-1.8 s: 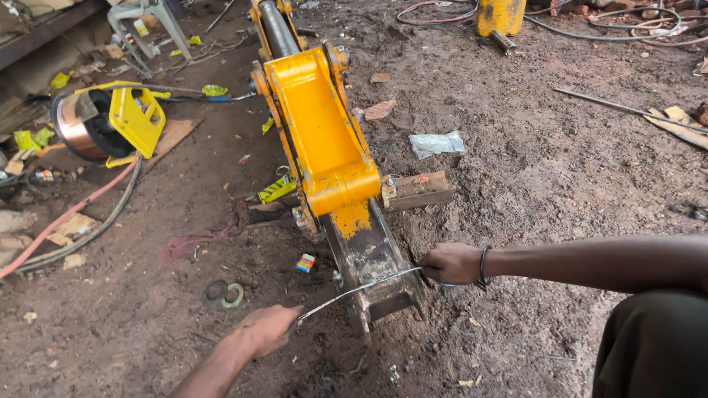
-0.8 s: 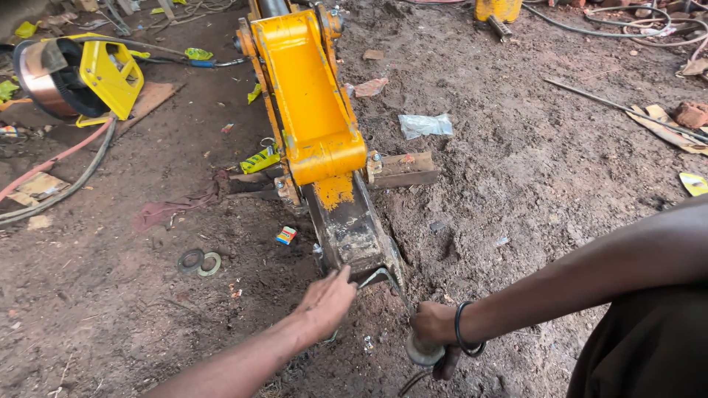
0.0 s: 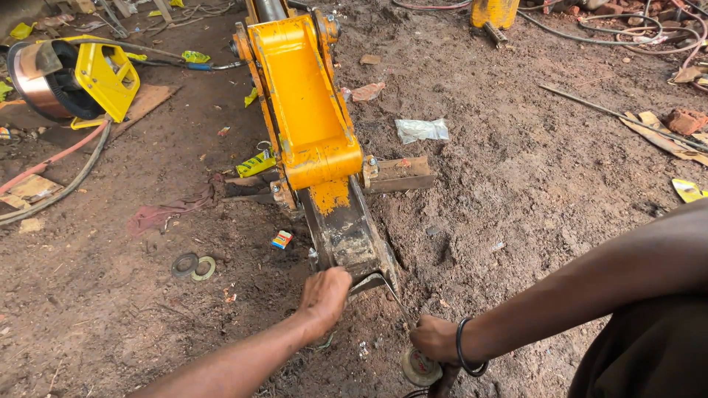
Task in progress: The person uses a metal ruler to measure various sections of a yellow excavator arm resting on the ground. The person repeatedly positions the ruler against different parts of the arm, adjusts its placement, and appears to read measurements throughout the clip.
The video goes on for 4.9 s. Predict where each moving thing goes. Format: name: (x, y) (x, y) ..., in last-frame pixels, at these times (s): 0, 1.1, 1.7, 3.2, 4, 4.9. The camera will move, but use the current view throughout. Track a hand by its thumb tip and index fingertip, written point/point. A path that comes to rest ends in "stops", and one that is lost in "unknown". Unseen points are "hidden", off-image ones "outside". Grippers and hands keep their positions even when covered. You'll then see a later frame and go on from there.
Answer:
blue and white metal tape measure: (420, 366) (403, 371) (396, 364) (403, 357) (407, 351) (404, 350)
left hand: (338, 283)/(347, 290) (339, 283)/(344, 281) (341, 293)/(344, 291) (257, 364)/(258, 366) (278, 369)/(276, 365) (292, 382)/(282, 374)
right hand: (414, 334)/(423, 342) (403, 363)/(408, 356) (395, 339)/(397, 351) (404, 335)/(405, 350) stops

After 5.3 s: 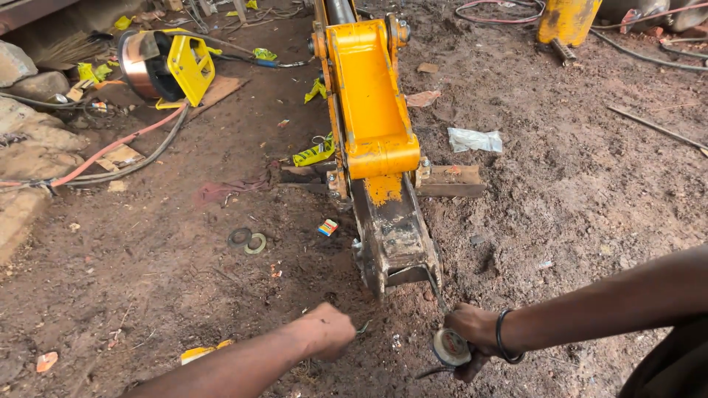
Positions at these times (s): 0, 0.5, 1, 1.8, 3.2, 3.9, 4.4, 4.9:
blue and white metal tape measure: (451, 346) (523, 382) (508, 344) (506, 338) (477, 149) (426, 157) (427, 150) (433, 148)
left hand: (339, 342)/(338, 337) (391, 344)/(405, 305) (375, 325)/(367, 324) (359, 300)/(362, 302) (313, 180)/(315, 163) (323, 163)/(328, 154) stops
right hand: (452, 328)/(453, 348) (502, 368)/(521, 377) (482, 330)/(495, 336) (480, 321)/(493, 331) (486, 156)/(471, 140) (429, 161)/(426, 146) (431, 153)/(424, 134) (436, 155)/(431, 136)

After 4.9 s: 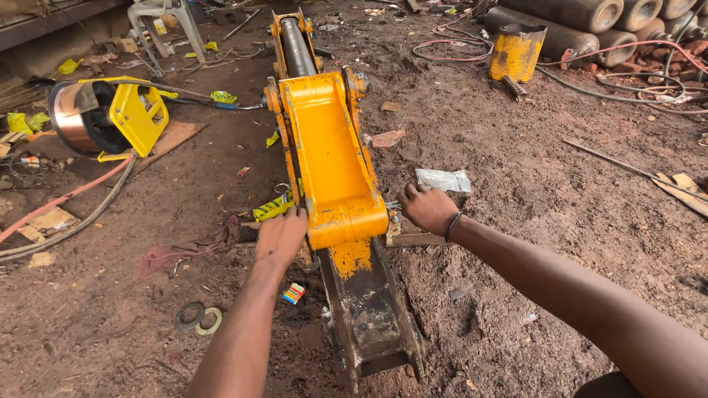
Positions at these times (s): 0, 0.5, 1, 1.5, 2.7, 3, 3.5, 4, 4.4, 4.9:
blue and white metal tape measure: (407, 207) (408, 207) (401, 213) (401, 212) (417, 209) (418, 212) (416, 209) (420, 227) (424, 218) (424, 208)
left hand: (291, 228)/(295, 219) (290, 225)/(293, 218) (294, 224)/(296, 219) (295, 225)/(297, 219) (290, 226)/(295, 216) (278, 226)/(280, 221) (274, 230)/(275, 228) (294, 228)/(297, 224) (301, 234)/(302, 233) (303, 235)/(299, 235)
right hand: (410, 213)/(404, 192) (413, 212)/(404, 198) (402, 216)/(394, 200) (400, 218)/(391, 201) (420, 210)/(410, 196) (422, 214)/(414, 201) (418, 210)/(410, 199) (408, 219)/(393, 221) (400, 217)/(398, 227) (403, 209)/(404, 218)

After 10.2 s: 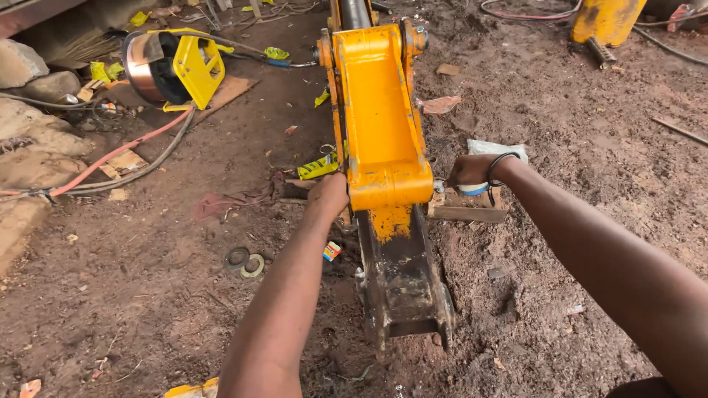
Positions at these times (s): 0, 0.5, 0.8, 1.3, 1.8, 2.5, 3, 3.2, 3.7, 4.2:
blue and white metal tape measure: (472, 189) (480, 185) (480, 185) (494, 192) (571, 171) (398, 191) (417, 286) (439, 305) (445, 197) (446, 184)
left hand: (343, 193)/(343, 188) (344, 200)/(345, 196) (357, 200)/(357, 190) (359, 195)/(353, 186) (361, 200)/(349, 185) (381, 148)/(375, 156) (363, 125)/(358, 137) (361, 128)/(355, 135) (415, 187)/(423, 152) (409, 193)/(423, 158)
right hand: (449, 185)/(447, 185) (452, 181)/(455, 185) (451, 182)/(450, 183) (464, 185)/(463, 187) (545, 155)/(542, 171) (394, 162)/(387, 174) (418, 250)/(412, 256) (428, 267)/(427, 268) (445, 175)/(432, 175) (451, 166)/(435, 166)

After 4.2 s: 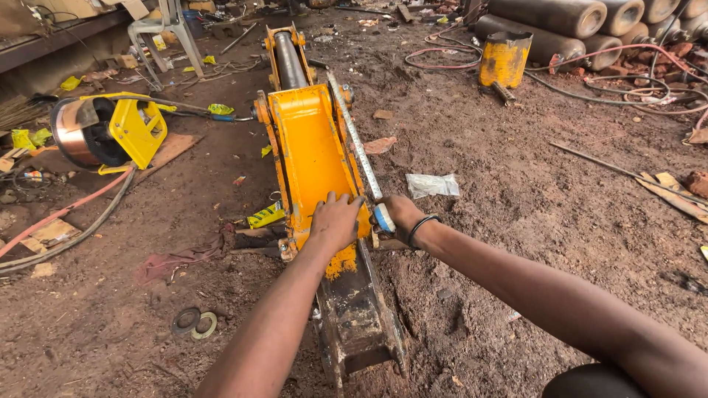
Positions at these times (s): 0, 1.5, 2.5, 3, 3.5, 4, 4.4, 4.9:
blue and white metal tape measure: (384, 218) (392, 228) (386, 221) (384, 221) (386, 227) (391, 215) (400, 221) (406, 221)
right hand: (385, 201)/(372, 203) (389, 216)/(379, 218) (383, 205)/(372, 207) (385, 206)/(374, 208) (386, 211)/(375, 214) (389, 201)/(376, 202) (401, 205)/(388, 204) (406, 207)/(392, 208)

